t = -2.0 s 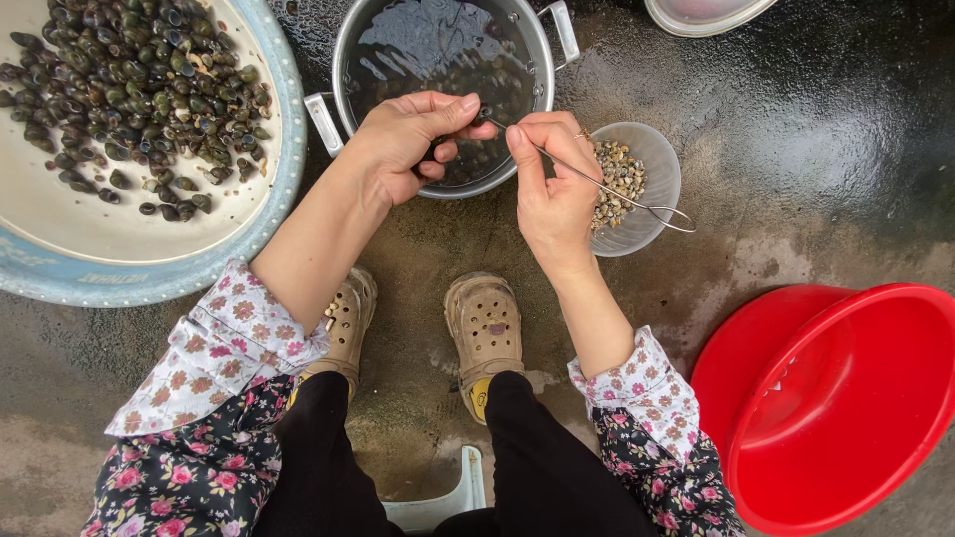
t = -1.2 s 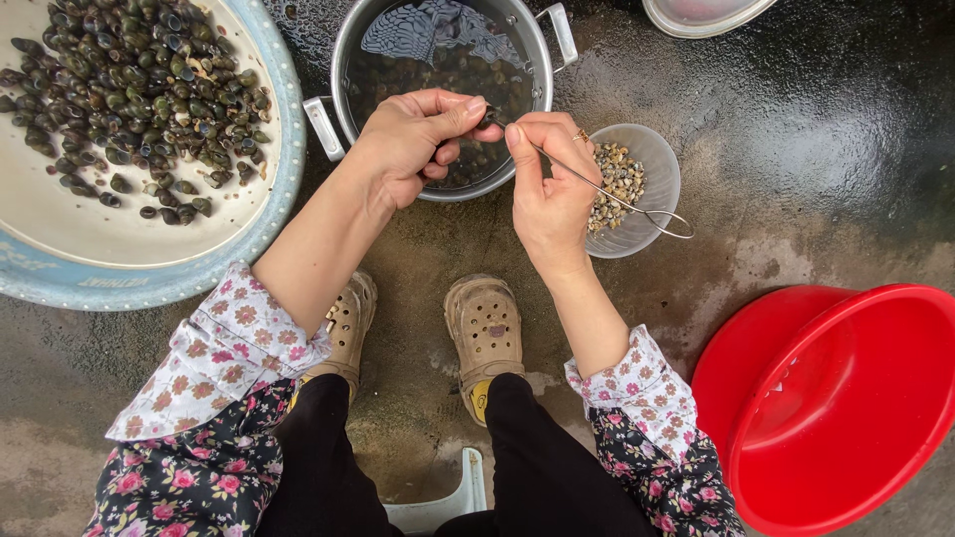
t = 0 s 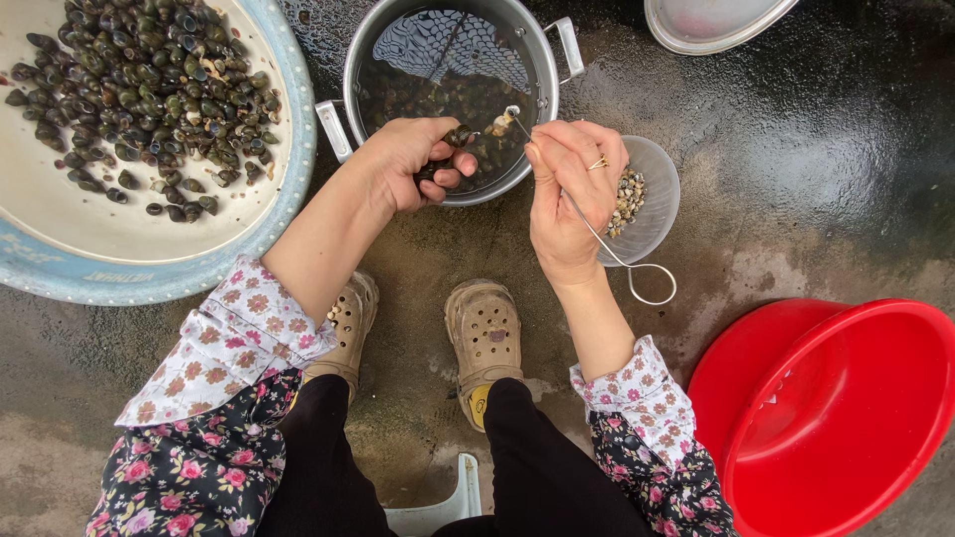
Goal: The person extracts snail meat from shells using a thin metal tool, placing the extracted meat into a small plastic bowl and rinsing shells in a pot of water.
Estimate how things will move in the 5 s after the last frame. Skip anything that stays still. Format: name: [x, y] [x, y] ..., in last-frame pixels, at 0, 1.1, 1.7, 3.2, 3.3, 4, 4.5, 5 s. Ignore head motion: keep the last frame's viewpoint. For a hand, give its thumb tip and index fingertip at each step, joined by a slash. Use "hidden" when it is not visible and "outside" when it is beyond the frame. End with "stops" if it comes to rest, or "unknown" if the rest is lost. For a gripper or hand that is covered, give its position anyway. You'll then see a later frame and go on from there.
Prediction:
thin metal pick with loop handle: [589, 224] [609, 164] [607, 165] [608, 174] [599, 184] [609, 176] [613, 169] [616, 167]
left hand: [463, 127]/[433, 142] [501, 117]/[502, 111] [492, 130]/[493, 134] [468, 111]/[477, 108] [471, 116]/[480, 111] [478, 114]/[488, 111] [475, 107]/[487, 103] [475, 109]/[486, 104]
right hand: [525, 145]/[532, 144] [554, 132]/[548, 128] [554, 133]/[546, 130] [531, 140]/[528, 143] [522, 141]/[522, 145] [540, 136]/[533, 138] [538, 141]/[533, 145] [548, 136]/[541, 139]

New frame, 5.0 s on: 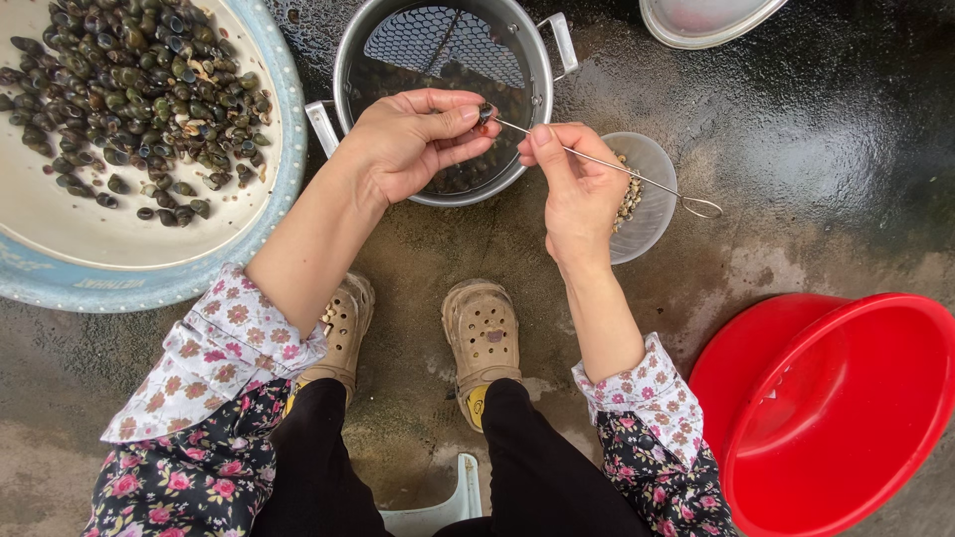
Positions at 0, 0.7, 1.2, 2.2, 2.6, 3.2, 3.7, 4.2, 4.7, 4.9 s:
thin metal pick with loop handle: [609, 166] [585, 200] [583, 213] [558, 162] stops
small dark snail shell: [486, 112] [488, 116] [463, 122] hidden hidden hidden hidden hidden hidden hidden
pale piece of snail meat: hidden hidden [487, 117] [507, 116] [498, 123] [500, 118] [501, 114] stops
left hand: [465, 108]/[476, 102] [474, 105]/[486, 112] [471, 94]/[439, 135] [496, 114]/[498, 131] [487, 126]/[480, 132] [495, 129]/[481, 133] [501, 119]/[495, 130] [498, 127]/[486, 133] [495, 133]/[500, 133] [497, 136]/[489, 141]
right hand: [539, 135]/[532, 138] [517, 141]/[521, 141] [518, 143]/[524, 142] [545, 132]/[532, 144] stops

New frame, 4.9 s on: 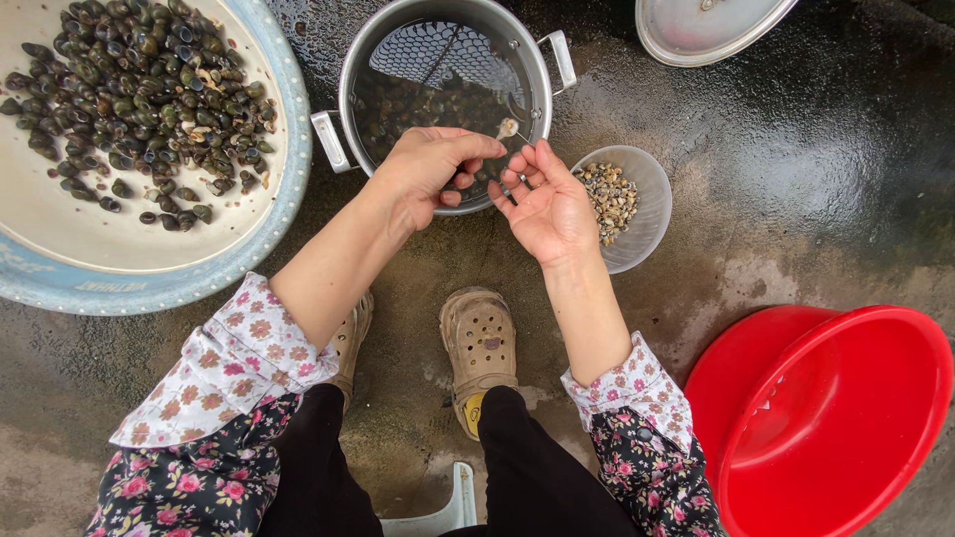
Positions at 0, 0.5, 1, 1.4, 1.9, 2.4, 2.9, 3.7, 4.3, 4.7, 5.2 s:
thin metal pick with loop handle: [555, 170] [704, 218] [719, 208] [718, 207] [591, 189] [594, 198] [598, 194] [581, 215] [592, 215] [566, 179] [547, 179]
small dark green snail shell: hidden hidden [336, 95] [409, 120] [469, 133] [474, 135] [478, 139] [485, 138] [444, 137] [207, 108] hidden
pale piece of snail meat: hidden hidden hidden hidden hidden hidden hidden hidden [491, 131] [516, 129] [497, 140]
left hand: [498, 147]/[490, 153] [210, 109]/[212, 86] [319, 90]/[325, 82] [392, 116]/[403, 107] [455, 131]/[464, 124] [461, 134]/[468, 133] [465, 133]/[472, 135] [471, 131]/[476, 136] [444, 125]/[415, 148] [140, 59]/[204, 84] [485, 135]/[486, 144]
right hand: [544, 143]/[532, 153] [656, 197]/[657, 204] [660, 194]/[660, 202] [659, 194]/[657, 199] [513, 152]/[514, 155] [523, 149]/[524, 155] [532, 148]/[533, 156] [511, 159]/[513, 160] [523, 156]/[526, 155] [551, 148]/[537, 152] [535, 152]/[522, 160]

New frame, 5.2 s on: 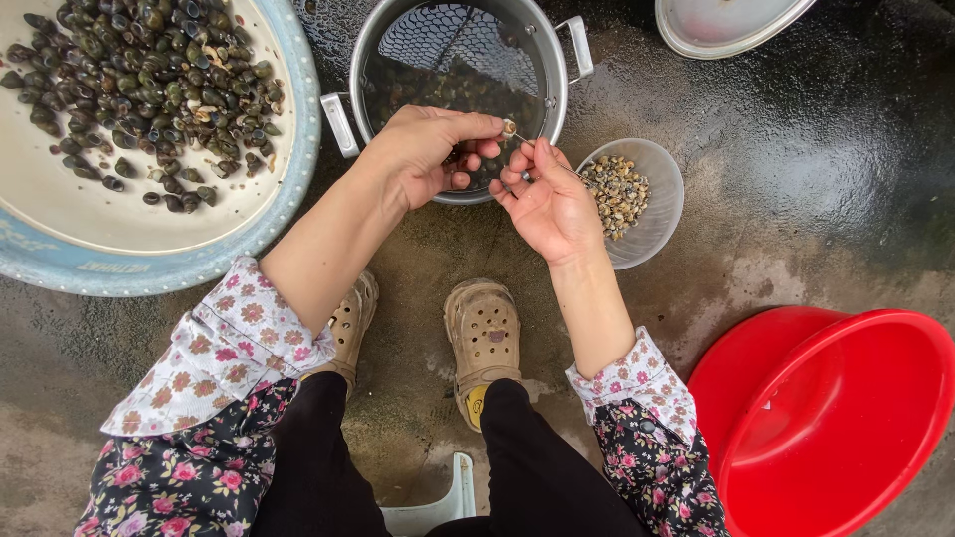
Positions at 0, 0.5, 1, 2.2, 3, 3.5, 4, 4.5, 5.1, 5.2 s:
thin metal pick with loop handle: [558, 170] [557, 171] [556, 172] [582, 178] [578, 177] [552, 175] [555, 176] [584, 176] stops
left hand: [496, 123]/[496, 132] [493, 130]/[491, 135] [503, 133]/[495, 140] [497, 133]/[485, 136] [492, 136]/[486, 139] [488, 139]/[496, 139] [491, 145]/[493, 154] [474, 131]/[484, 119] [506, 134]/[504, 131] [506, 133]/[502, 132]

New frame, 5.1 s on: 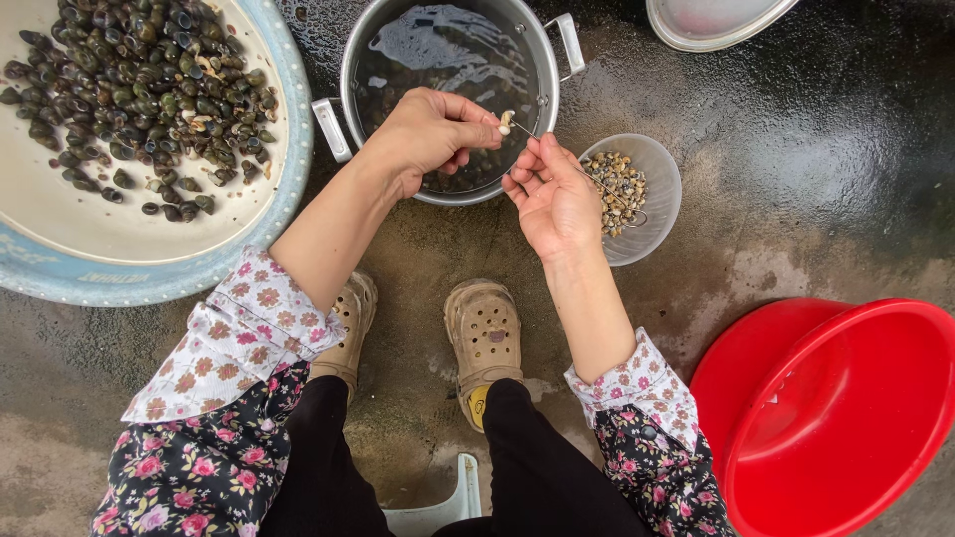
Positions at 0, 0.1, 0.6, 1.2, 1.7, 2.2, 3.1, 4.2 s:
thin metal pick with loop handle: [576, 172] [576, 171] [586, 172] [731, 195] [618, 170] [596, 183] [604, 171] [609, 167]
small dark snail shell: hidden hidden hidden hidden [475, 123] [489, 128] [493, 123] [356, 81]
left hand: [497, 133]/[495, 130] [497, 131]/[493, 130] [470, 138]/[485, 128] [415, 119]/[415, 110] [461, 121]/[470, 109] [477, 127]/[486, 116] [479, 123]/[492, 109] [341, 87]/[342, 57]
right hand: [552, 137]/[537, 144] [552, 136]/[538, 145] [563, 136]/[551, 144] [666, 168]/[665, 178] [546, 139]/[540, 141] [518, 143]/[516, 146] [535, 135]/[527, 138] [539, 137]/[535, 143]

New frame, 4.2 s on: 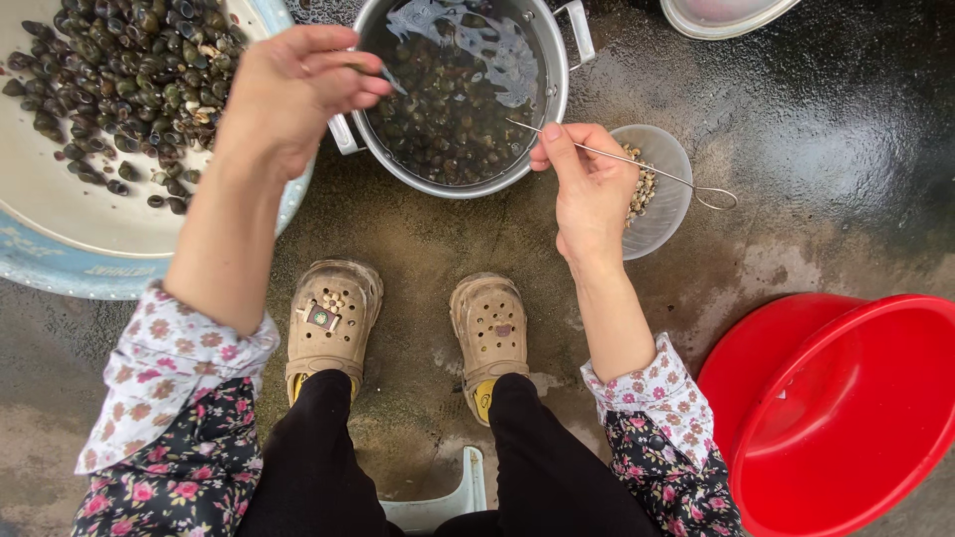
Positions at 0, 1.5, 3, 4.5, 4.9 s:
thin metal pick with loop handle: [621, 160] [615, 161] [608, 197] [602, 174] [587, 154]
small dark snail shell: [363, 70] [487, 112] hidden hidden hidden
pale piece of snail meat: hidden hidden [507, 101] [493, 110] [546, 103]
left hand: [347, 76]/[348, 46] [467, 107]/[480, 97] [422, 88]/[398, 112] [483, 113]/[478, 122] [377, 82]/[376, 85]
right hand: [550, 128]/[545, 134] [540, 131]/[533, 136] [544, 134]/[545, 123] [538, 134]/[531, 126] [577, 126]/[563, 138]

